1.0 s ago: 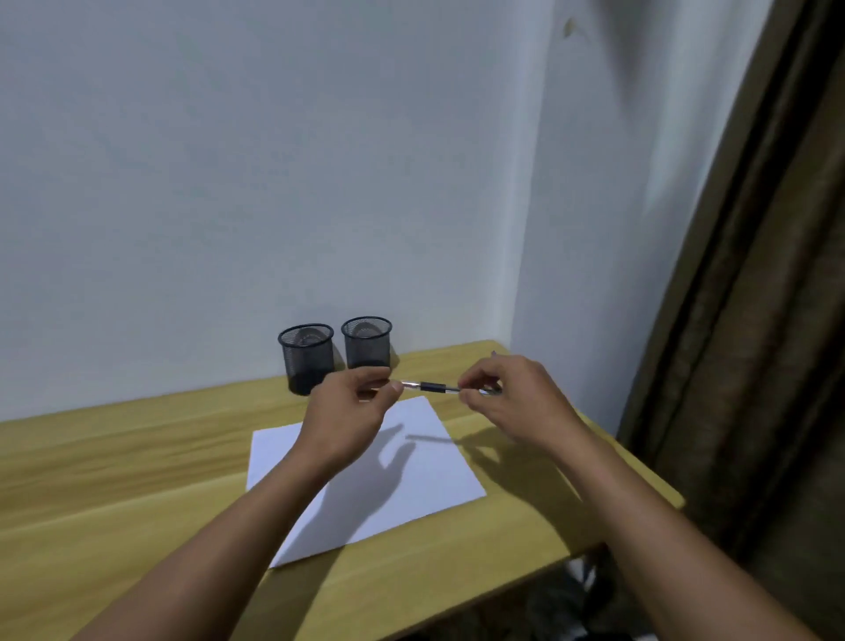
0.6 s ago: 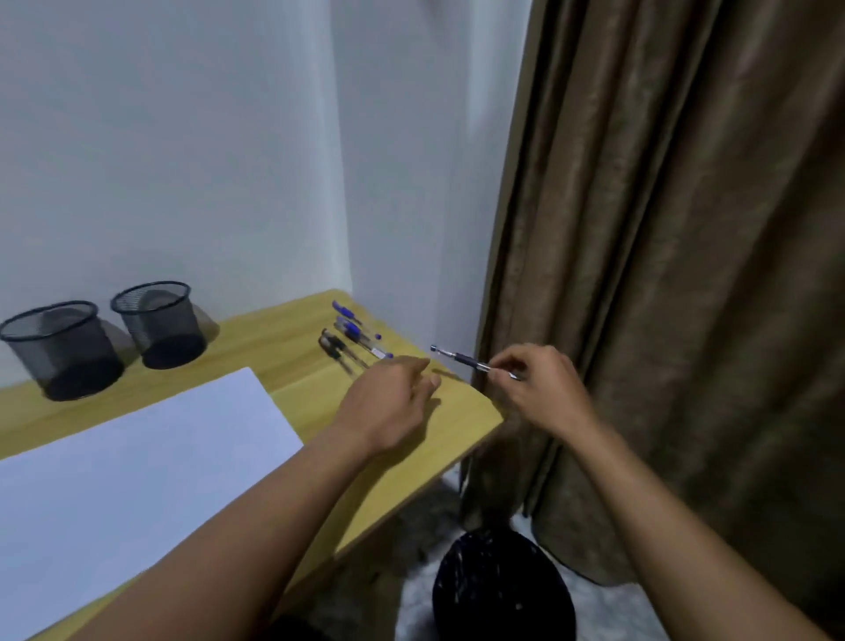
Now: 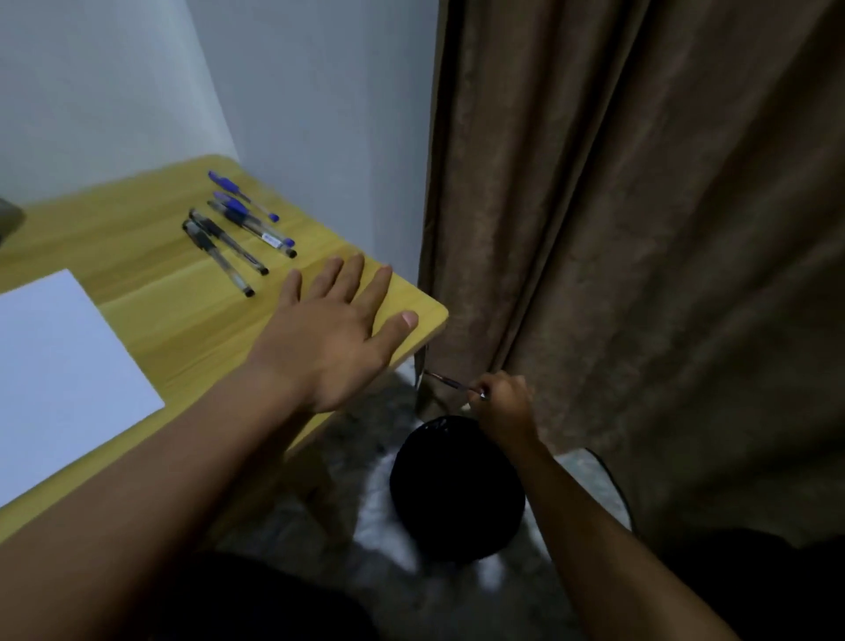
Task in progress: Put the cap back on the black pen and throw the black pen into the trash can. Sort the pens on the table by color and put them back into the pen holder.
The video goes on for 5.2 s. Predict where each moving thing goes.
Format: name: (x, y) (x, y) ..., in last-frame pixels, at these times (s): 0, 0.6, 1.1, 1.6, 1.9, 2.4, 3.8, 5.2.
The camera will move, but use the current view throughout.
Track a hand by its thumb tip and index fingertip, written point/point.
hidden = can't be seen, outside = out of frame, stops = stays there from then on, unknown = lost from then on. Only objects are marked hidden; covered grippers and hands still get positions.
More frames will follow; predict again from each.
black pen: (456, 383) (462, 439) hidden hidden hidden hidden hidden hidden
bunch of black pens: (230, 244) (230, 244) (230, 244) (230, 244) (230, 244) (230, 244) (209, 247) (124, 191)
bunch of blue pens: (247, 209) (247, 209) (247, 209) (247, 209) (247, 209) (247, 209) (267, 211) (236, 146)
left hand: (409, 312)/(388, 257) (413, 312)/(391, 254) (414, 313)/(390, 257) (347, 248)/(326, 254) (221, 215)/(216, 243) (236, 202)/(220, 237) (230, 222)/(181, 213) (131, 171)/(132, 173)
right hand: (471, 395)/(472, 397) (475, 446)/(472, 444) (475, 428)/(477, 430) (477, 274)/(477, 267) (348, 196)/(363, 184) (262, 192)/(253, 175) (266, 215)/(262, 197) (227, 146)/(221, 138)

